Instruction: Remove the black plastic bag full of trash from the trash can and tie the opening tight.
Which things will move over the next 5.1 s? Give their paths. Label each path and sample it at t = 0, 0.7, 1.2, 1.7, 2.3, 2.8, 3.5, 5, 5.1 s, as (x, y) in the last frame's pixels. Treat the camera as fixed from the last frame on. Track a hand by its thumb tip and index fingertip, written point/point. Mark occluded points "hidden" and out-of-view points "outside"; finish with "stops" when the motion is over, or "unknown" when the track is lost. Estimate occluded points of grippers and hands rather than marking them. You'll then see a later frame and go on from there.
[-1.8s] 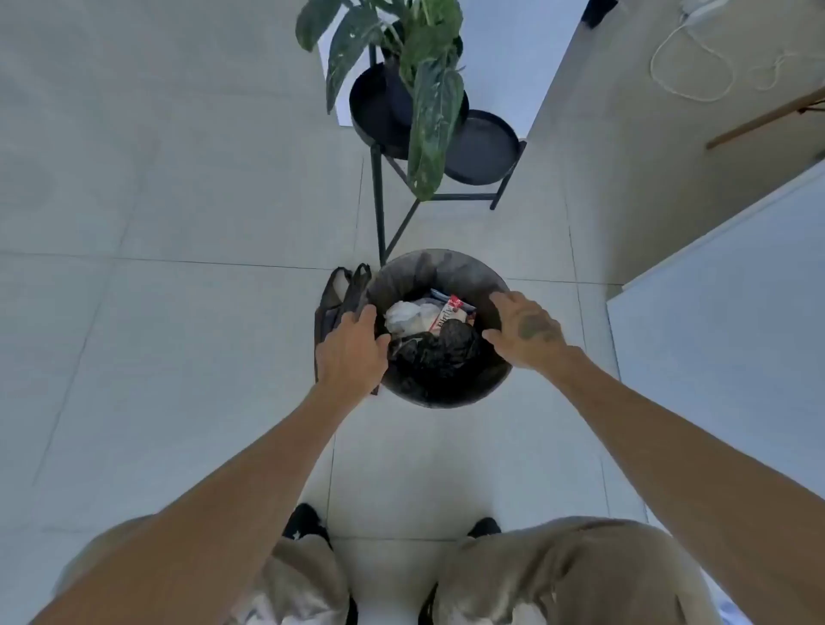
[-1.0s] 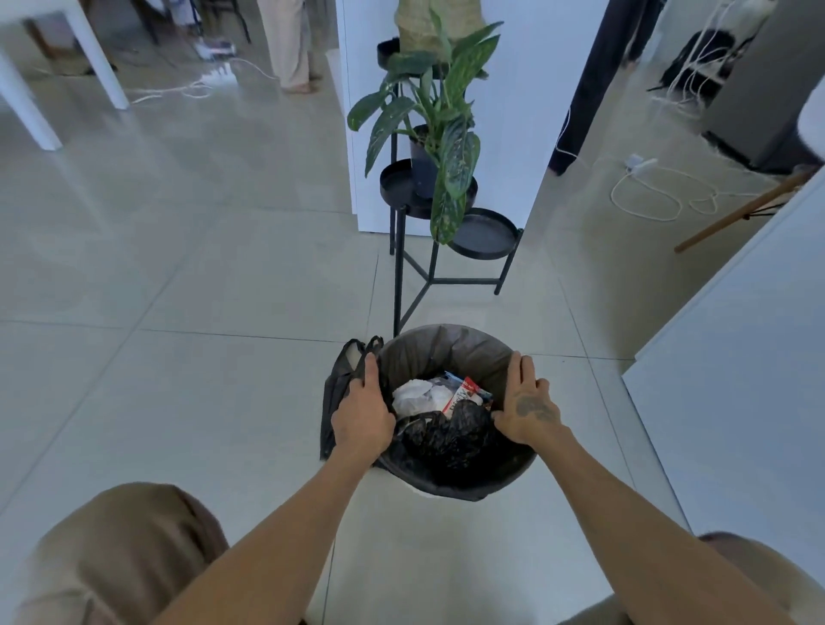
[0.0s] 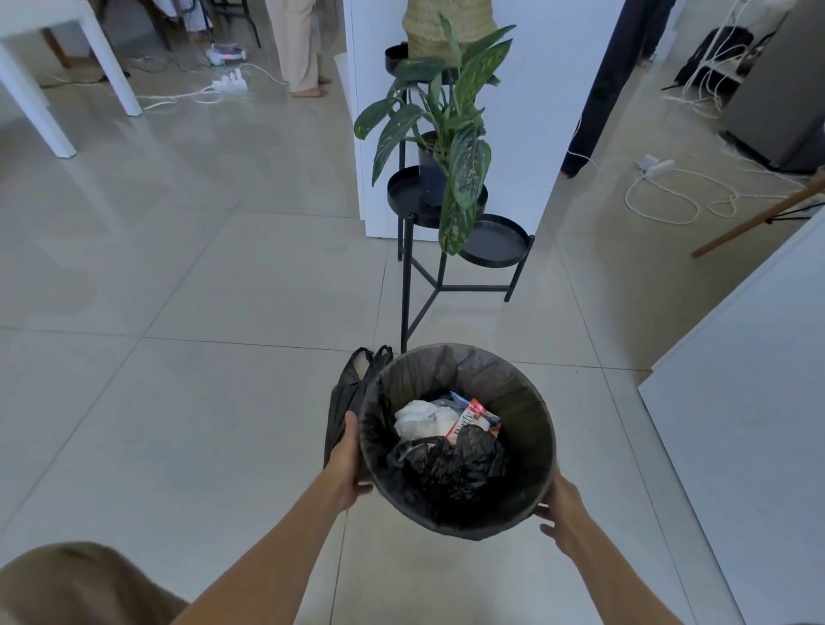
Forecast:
black plastic bag full of trash: (456, 441) (454, 433) (448, 431) (442, 427) (439, 434) (442, 430) (445, 431) (434, 451) (435, 450)
left hand: (348, 408)/(387, 433) (341, 393)/(352, 428) (363, 398)/(351, 429) (360, 414)/(348, 438) (346, 400)/(348, 416) (373, 382)/(380, 400) (455, 371)/(469, 281) (469, 369)/(475, 376) (469, 373)/(475, 376)
right hand: (544, 458)/(523, 484) (605, 410)/(577, 427) (546, 399)/(564, 387) (533, 420)/(530, 410) (527, 417)/(532, 363) (518, 452)/(504, 406) (529, 368)/(516, 332) (499, 346)/(502, 348) (500, 347)/(504, 351)

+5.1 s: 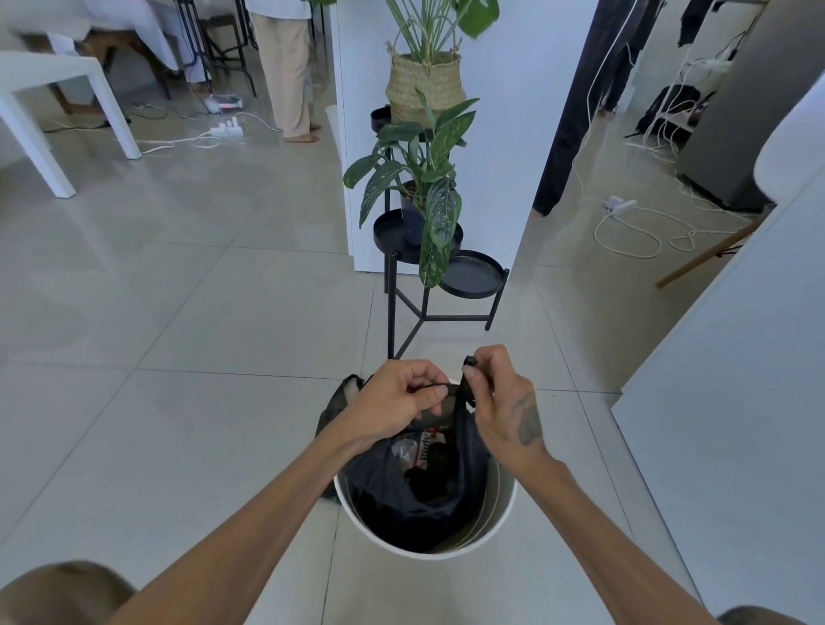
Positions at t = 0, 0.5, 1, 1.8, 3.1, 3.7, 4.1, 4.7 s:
black plastic bag full of trash: (420, 473) (420, 477) (425, 478) (424, 487) (409, 450) (405, 453) (403, 452) (473, 411)
left hand: (444, 390)/(449, 393) (442, 405)/(443, 390) (432, 420)/(438, 408) (446, 444)/(427, 444) (327, 344)/(311, 365) (295, 362)/(280, 382) (346, 366)/(318, 392) (429, 410)/(416, 384)
right hand: (469, 366)/(473, 370) (478, 364)/(479, 373) (450, 415)/(451, 435) (442, 421)/(437, 439) (540, 361)/(541, 384) (547, 381)/(553, 403) (508, 362)/(520, 362) (513, 400)/(530, 379)

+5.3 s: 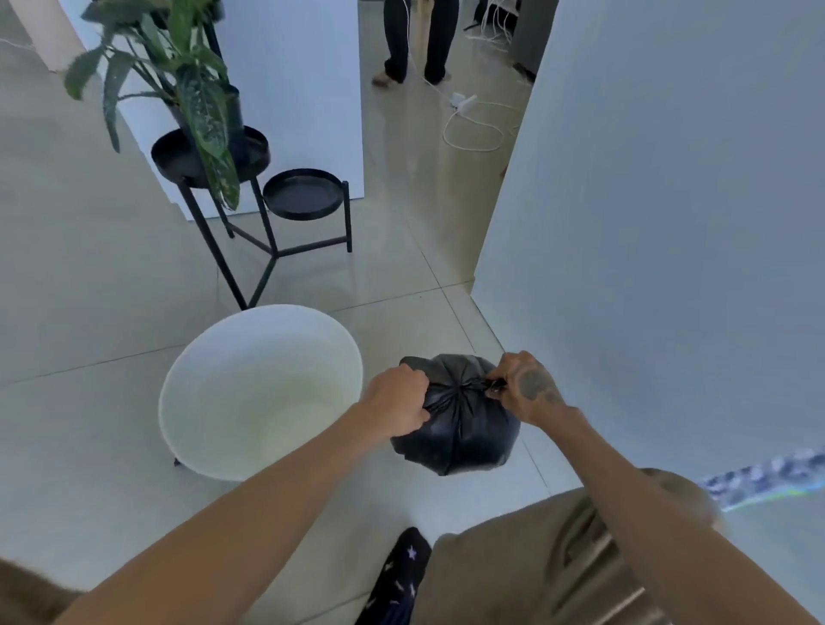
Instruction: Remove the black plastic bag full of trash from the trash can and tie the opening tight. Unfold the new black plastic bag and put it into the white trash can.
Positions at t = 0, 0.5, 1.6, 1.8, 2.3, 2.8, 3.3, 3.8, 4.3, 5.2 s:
black plastic bag full of trash: (456, 414) (453, 425) (436, 424) stops
new black plastic bag: (138, 445) (138, 445) (138, 445) (138, 445) (160, 385) (46, 386) outside outside (97, 350) (67, 369)
left hand: (425, 406)/(415, 394) (409, 421)/(426, 411) (150, 403)/(166, 402) (173, 428)/(182, 427) (194, 435)/(184, 442) (112, 430)/(109, 426) (105, 357)/(98, 339) (187, 336)/(173, 312) (147, 326)/(151, 325) (226, 370)/(240, 346)
right hand: (486, 388)/(485, 378) (486, 404)/(474, 388) (327, 331)/(323, 325) (331, 326)/(322, 321) (330, 332)/(322, 321) (355, 356)/(333, 342) (219, 264)/(227, 275) (238, 309)/(243, 314) (301, 429)/(301, 416) (199, 347)/(219, 327)

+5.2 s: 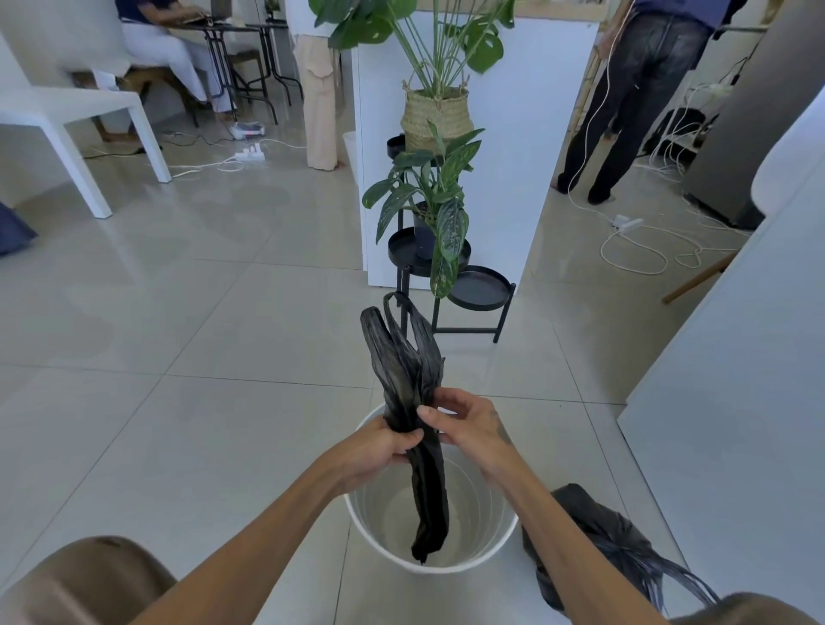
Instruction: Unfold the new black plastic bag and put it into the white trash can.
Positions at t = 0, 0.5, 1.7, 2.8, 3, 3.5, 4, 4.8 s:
new black plastic bag: (415, 419) (417, 420) (428, 430) (434, 452) (442, 446) (458, 459) (447, 450) (436, 459)
left hand: (425, 433)/(434, 414) (419, 443)/(434, 429) (371, 408)/(384, 400) (407, 514)/(423, 481) (381, 491)/(407, 441) (433, 410)/(408, 430) (351, 471)/(358, 419) (438, 423)/(447, 413)
right hand: (418, 409)/(426, 394) (423, 414)/(422, 398) (496, 414)/(480, 406) (448, 396)/(453, 415) (475, 438)/(465, 433) (487, 437)/(471, 438) (552, 458)/(540, 407) (519, 427)/(484, 385)

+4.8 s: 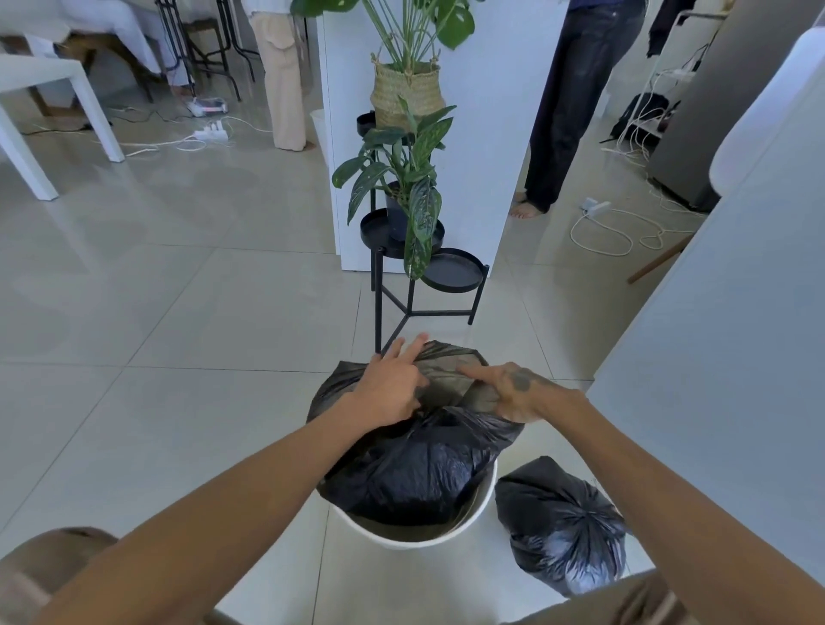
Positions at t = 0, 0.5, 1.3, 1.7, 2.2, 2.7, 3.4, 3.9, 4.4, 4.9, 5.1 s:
new black plastic bag: (412, 438) (415, 447) (403, 448) (415, 452) (406, 452) (412, 446) (410, 432) (408, 438) (409, 446) (407, 454) (408, 457)
left hand: (414, 403)/(423, 393) (381, 398)/(384, 391) (357, 448)/(361, 392) (337, 440)/(352, 394) (347, 453)/(362, 404) (374, 414)/(387, 391) (386, 382)/(381, 356) (352, 389)/(340, 385) (350, 457)/(348, 447) (362, 521)/(332, 498) (365, 526)/(332, 508)
right hand: (493, 404)/(459, 364) (478, 366)/(473, 341) (455, 455)/(474, 455) (506, 461)/(498, 414) (499, 442)/(479, 401) (466, 426)/(459, 390) (446, 401)/(453, 369) (458, 415)/(468, 407) (472, 455)/(471, 440) (463, 529)/(484, 498) (464, 525)/(490, 510)

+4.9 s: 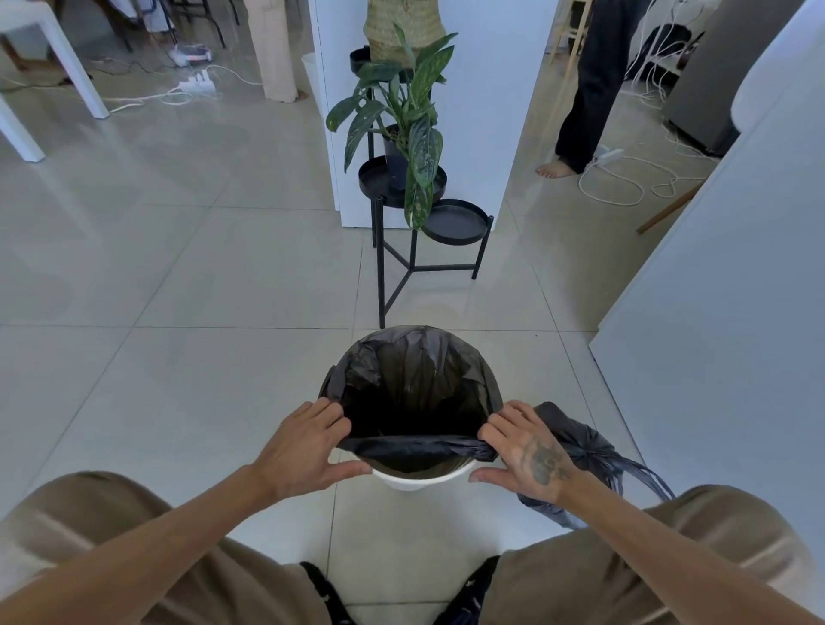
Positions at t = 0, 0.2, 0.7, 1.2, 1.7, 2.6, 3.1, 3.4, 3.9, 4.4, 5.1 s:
new black plastic bag: (412, 399) (413, 402) (415, 404) (414, 410) (416, 417) stops
left hand: (370, 461)/(341, 442) (373, 466)/(341, 451) (372, 475)/(360, 462) (388, 474)/(364, 463) (336, 393)/(316, 442) (305, 375)/(334, 381) (294, 370)/(311, 375) (481, 432)/(471, 430) (472, 427)/(462, 415) (370, 433)/(383, 391) (371, 441)/(375, 386)
right hand: (467, 468)/(488, 440) (469, 464)/(493, 450) (477, 496)/(479, 464) (474, 497)/(475, 465) (521, 429)/(501, 417) (513, 373)/(496, 377) (484, 359)/(488, 351) (413, 376)/(413, 382) (417, 372)/(416, 362) (442, 468)/(433, 411) (445, 441)/(415, 373)

